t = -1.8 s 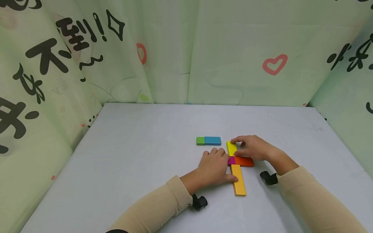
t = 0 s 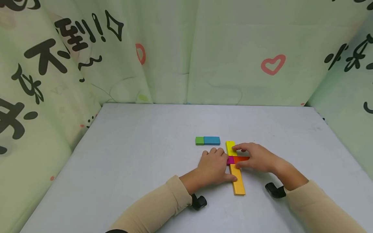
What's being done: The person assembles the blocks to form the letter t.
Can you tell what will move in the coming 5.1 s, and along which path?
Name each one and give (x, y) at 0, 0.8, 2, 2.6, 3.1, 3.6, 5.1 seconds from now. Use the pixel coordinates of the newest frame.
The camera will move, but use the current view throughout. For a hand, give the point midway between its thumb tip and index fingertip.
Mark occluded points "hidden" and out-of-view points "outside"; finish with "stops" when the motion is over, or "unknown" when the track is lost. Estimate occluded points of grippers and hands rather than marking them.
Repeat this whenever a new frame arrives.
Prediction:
small green block: (199, 141) (199, 141) hidden (200, 141) (200, 145) (201, 147) (204, 158)
left hand: (235, 169) (235, 169) (215, 148) (203, 139) (204, 142) (204, 145) (209, 158)

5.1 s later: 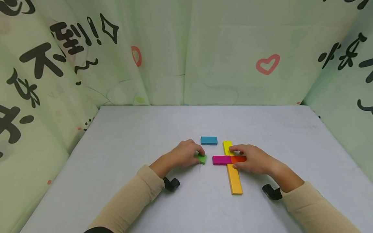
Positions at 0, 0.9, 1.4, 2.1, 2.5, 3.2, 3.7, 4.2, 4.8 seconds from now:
small green block: (202, 159) (208, 171) (223, 185) (240, 199) (243, 204) stops
left hand: (206, 158) (213, 170) (227, 184) (243, 196) (246, 200) stops

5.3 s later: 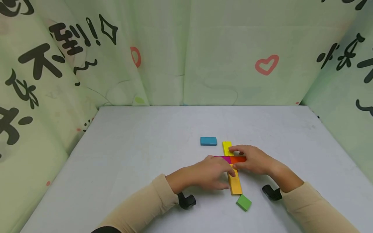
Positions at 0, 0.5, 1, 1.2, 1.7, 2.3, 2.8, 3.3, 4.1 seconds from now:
blue rectangular block: (209, 141) (209, 141) (209, 141) (209, 141) (208, 143) (207, 145) (206, 147) (205, 149) (204, 152)
left hand: (235, 182) (223, 156) (214, 142) (213, 141) (211, 142) (210, 143) (210, 145) (208, 147) (205, 150)

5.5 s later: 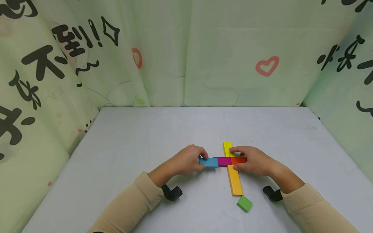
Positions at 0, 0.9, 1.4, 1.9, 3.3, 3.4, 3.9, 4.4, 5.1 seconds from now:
blue rectangular block: (209, 163) (228, 182) (235, 187) (242, 190) (263, 201) (264, 201) (263, 201) (263, 200) (264, 204)
left hand: (210, 162) (229, 181) (235, 185) (242, 188) (262, 199) (263, 199) (262, 200) (261, 199) (261, 203)

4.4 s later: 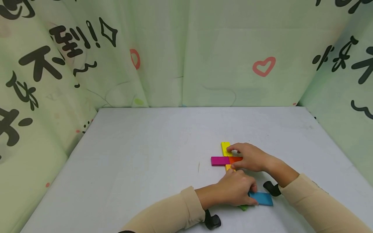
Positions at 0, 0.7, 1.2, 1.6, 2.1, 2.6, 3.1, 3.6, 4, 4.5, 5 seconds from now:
blue rectangular block: (261, 199) (262, 202) (262, 205) (262, 205) (262, 205) (262, 205) (262, 207) (262, 211) stops
left hand: (259, 198) (259, 202) (258, 203) (255, 204) (252, 205) (255, 204) (257, 206) (257, 208) (253, 208) stops

